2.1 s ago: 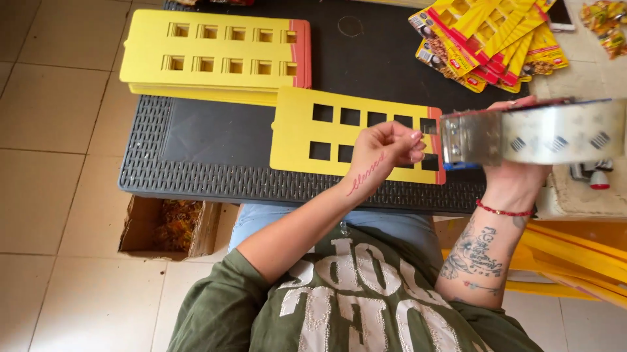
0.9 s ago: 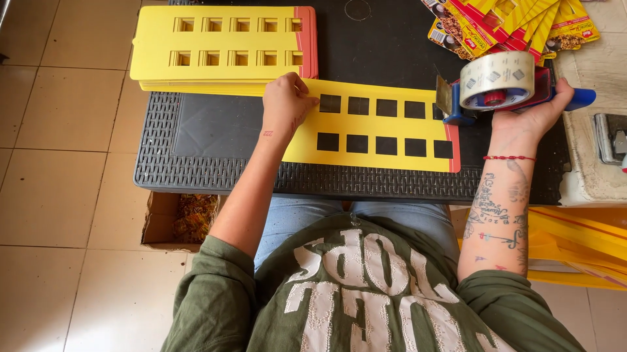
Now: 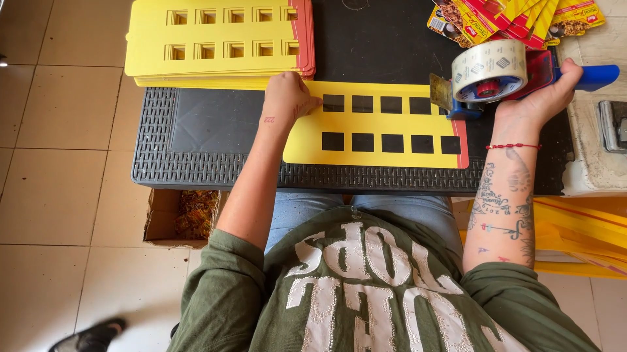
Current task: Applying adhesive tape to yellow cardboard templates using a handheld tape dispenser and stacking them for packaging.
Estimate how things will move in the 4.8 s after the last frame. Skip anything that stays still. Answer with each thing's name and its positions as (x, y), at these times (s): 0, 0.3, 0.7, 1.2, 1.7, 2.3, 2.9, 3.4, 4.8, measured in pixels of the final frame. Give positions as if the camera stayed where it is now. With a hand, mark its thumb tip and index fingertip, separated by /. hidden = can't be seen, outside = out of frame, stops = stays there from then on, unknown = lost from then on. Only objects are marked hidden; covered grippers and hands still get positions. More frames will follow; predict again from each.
red and blue tape dispenser: (502, 78) (497, 79) (497, 80) (496, 76) (511, 74) (488, 94) (568, 125) (568, 169) (527, 98)
left hand: (318, 103)/(303, 100) (310, 109)/(294, 94) (303, 99)/(296, 80) (368, 139)/(358, 90) (353, 140)/(340, 92) (353, 141)/(339, 92) (355, 135)/(340, 85) (439, 142)/(441, 134) (317, 132)/(308, 134)
right hand: (567, 60)/(558, 59) (566, 60)/(560, 61) (566, 60)/(563, 60) (562, 58)/(564, 63) (579, 53)/(589, 60) (530, 51)/(556, 23) outside (592, 128)/(586, 120) (585, 76)/(569, 82)

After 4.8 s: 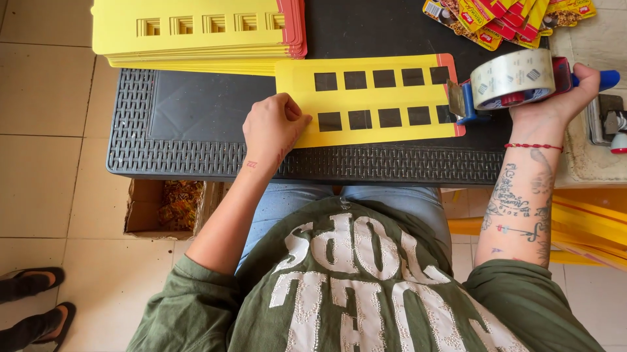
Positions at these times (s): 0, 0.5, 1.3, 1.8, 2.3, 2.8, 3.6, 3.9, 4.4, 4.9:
red and blue tape dispenser: (519, 86) (510, 83) (506, 84) (501, 86) (499, 106) (562, 154) (538, 153) (543, 152) (542, 153) (544, 147)
yellow cardboard template with square holes: (370, 100) (370, 100) (370, 100) (370, 100) (370, 100) (376, 111) outside outside stops
yellow cardboard template with square holes: (194, 17) (194, 17) (194, 17) (194, 17) (194, 17) (194, 17) (194, 17) (194, 17) (186, 12) (180, 1)
left hand: (306, 117)/(296, 120) (370, 133)/(375, 118) (343, 154)/(332, 102) (343, 151)/(332, 102) (342, 154)/(332, 103) (316, 114)/(271, 64) (441, 45)/(451, 16) (292, 54)/(273, 11) (219, 54)/(223, 34) (254, 76)/(245, 38)
right hand: (578, 64)/(562, 70) (577, 59)/(560, 63) (558, 57)/(563, 74) (558, 51)/(583, 48) (530, 59)/(543, 33) outside/(621, 113) (590, 126)/(576, 125) (592, 127)/(579, 129) (595, 131)/(586, 127) (589, 125)/(585, 136)

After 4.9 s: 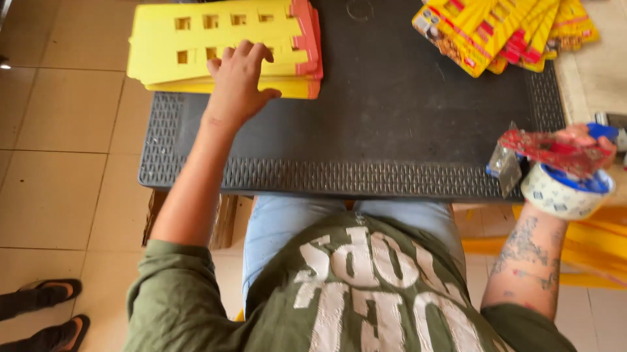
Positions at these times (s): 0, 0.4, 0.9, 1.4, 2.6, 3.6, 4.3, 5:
red and blue tape dispenser: (558, 166) (556, 175) (557, 176) (559, 176) (591, 135) (542, 95) (526, 90) (497, 85)
yellow cardboard template with square holes: (220, 39) (227, 50) (233, 50) (242, 59) (370, 135) stops
left hand: (279, 101)/(272, 68) (258, 85)/(248, 67) (256, 88)/(240, 67) (255, 90)/(244, 57) (414, 173)/(416, 144) (319, 97)/(320, 95) (314, 113)/(288, 94) (305, 113)/(294, 94)
right hand: (602, 144)/(599, 155) (608, 152)/(603, 154) (608, 152)/(604, 155) (603, 151)/(591, 140) outside (596, 85)/(566, 57) (579, 70)/(549, 57) (547, 60)/(530, 47)

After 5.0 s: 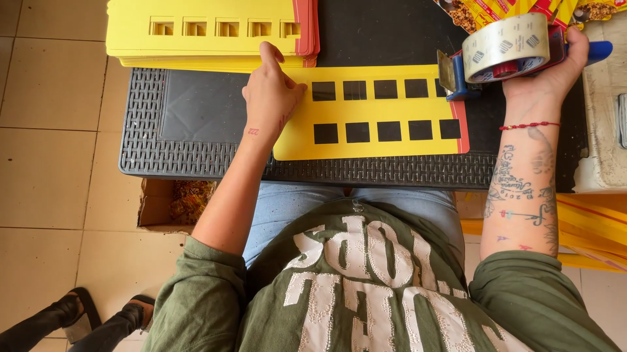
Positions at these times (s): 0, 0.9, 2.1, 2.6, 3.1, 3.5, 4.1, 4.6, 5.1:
red and blue tape dispenser: (509, 56) (501, 51) (493, 67) (547, 85) (576, 161) (547, 176) (537, 186) (530, 187) (558, 124)
left hand: (293, 87)/(280, 66) (426, 133)/(420, 80) (369, 129)/(362, 77) (368, 132)/(362, 80) (444, 149)/(455, 126) (441, 154)/(452, 147) (420, 142)/(432, 135) (406, 145)/(405, 154) (304, 126)/(297, 126)
right hand: (571, 27)/(552, 11) (563, 19)/(551, 7) (552, 9)/outside (596, 19)/outside (597, 127)/(595, 121) (573, 135)/(567, 131) (566, 138)/(557, 138) (577, 135)/(559, 134) outside/(602, 114)

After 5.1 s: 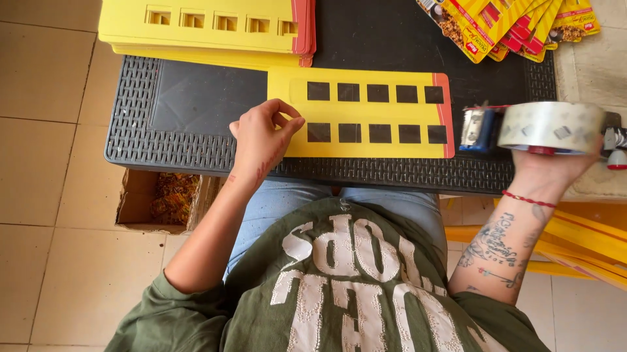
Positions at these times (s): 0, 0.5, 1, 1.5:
red and blue tape dispenser: (539, 129) (504, 112) (501, 108) (500, 107)
left hand: (301, 118)/(294, 118) (296, 120)/(278, 103) (296, 127)/(278, 114) (413, 189)/(406, 134)
right hand: (602, 123)/(578, 120) (565, 102)/(550, 104) stops

